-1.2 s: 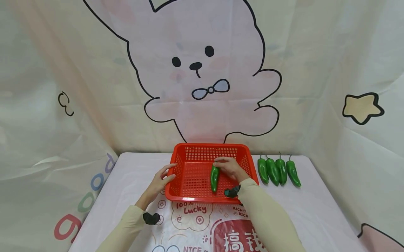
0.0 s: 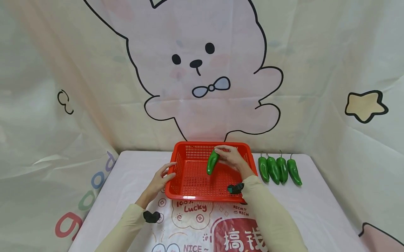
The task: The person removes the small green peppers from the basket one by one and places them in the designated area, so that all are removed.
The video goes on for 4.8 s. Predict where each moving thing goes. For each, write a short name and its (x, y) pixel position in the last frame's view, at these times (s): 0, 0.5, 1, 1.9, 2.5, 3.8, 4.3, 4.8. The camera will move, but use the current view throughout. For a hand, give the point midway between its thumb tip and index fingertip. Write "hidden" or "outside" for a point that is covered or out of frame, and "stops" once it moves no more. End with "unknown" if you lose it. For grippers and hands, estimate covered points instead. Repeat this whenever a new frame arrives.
small green pepper: (212, 162) (211, 157) (217, 157) (228, 157) (246, 163) (287, 174) (297, 176) (303, 176)
right hand: (218, 150) (220, 147) (224, 145) (231, 148) (249, 152) (293, 165) (302, 167) (308, 167)

